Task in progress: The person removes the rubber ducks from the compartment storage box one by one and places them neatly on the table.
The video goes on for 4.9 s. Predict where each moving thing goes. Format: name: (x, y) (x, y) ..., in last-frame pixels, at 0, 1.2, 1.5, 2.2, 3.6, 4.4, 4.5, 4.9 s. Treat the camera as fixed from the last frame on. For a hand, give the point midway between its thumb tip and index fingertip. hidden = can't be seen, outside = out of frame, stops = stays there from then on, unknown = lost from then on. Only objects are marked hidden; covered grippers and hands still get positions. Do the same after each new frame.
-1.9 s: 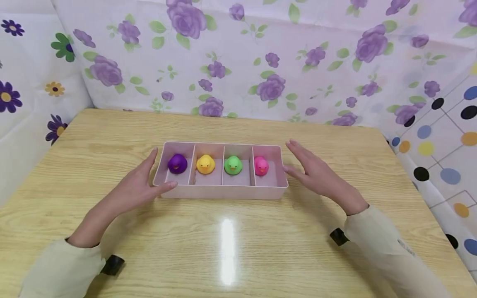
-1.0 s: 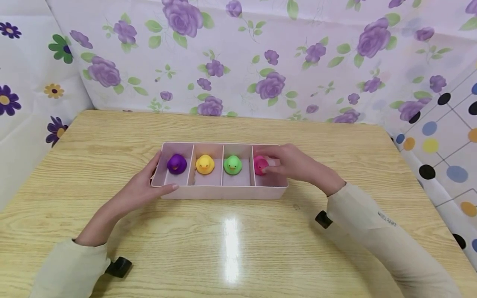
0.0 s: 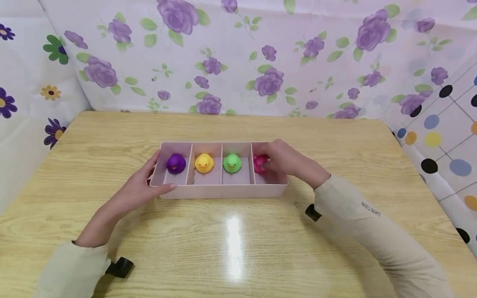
pink rubber duck: (259, 164) (260, 162) (261, 158) (267, 154) (294, 153) (291, 158) stops
right hand: (253, 163) (255, 159) (258, 155) (265, 150) (293, 149) (287, 153) stops

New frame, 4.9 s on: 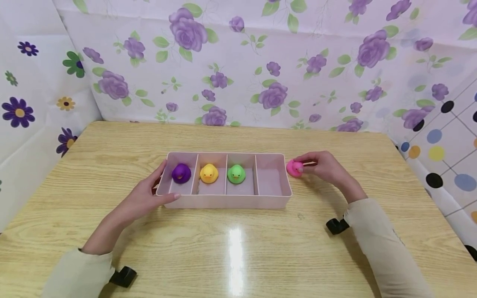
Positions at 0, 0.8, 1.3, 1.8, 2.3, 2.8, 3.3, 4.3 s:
right hand: (292, 165) (294, 158) (281, 159) (272, 159) (256, 160) (240, 164) (233, 165) (228, 174)

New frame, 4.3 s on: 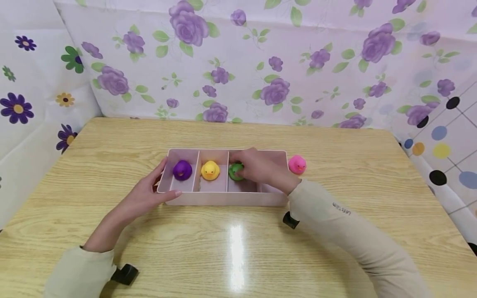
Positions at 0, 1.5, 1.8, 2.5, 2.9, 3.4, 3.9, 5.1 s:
green rubber duck: (236, 171) (238, 170) (238, 170) (242, 167) (247, 159) (262, 159) (273, 161) (298, 154)
right hand: (229, 171) (231, 167) (231, 168) (238, 164) (244, 158) (259, 157) (269, 158) (294, 150)

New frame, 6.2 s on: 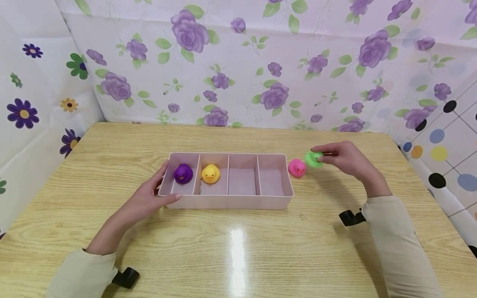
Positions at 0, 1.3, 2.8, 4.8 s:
green rubber duck: (314, 160) (317, 170) stops
right hand: (310, 155) (313, 163) (287, 158) (211, 162)

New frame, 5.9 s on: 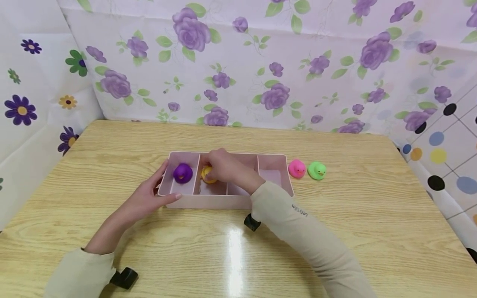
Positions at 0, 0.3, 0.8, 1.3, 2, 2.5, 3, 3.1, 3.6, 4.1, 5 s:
yellow rubber duck: (208, 175) (207, 175) (208, 174) (208, 172) (210, 170) (212, 169) (217, 168) (220, 167) (234, 166) (248, 165) (267, 164)
right hand: (203, 176) (203, 175) (203, 175) (200, 172) (204, 168) (206, 167) (212, 164) (213, 164) (229, 162) (243, 161) (262, 161)

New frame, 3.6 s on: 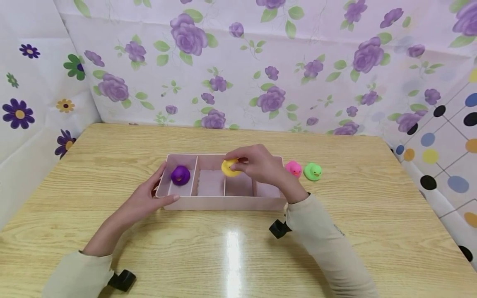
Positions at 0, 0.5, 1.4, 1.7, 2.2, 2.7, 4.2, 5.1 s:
yellow rubber duck: (231, 167) (245, 166) (264, 165) (271, 164) (282, 162) (296, 160) (332, 165) (331, 173)
right hand: (226, 164) (240, 163) (259, 162) (266, 161) (279, 158) (293, 158) (326, 160) (326, 169)

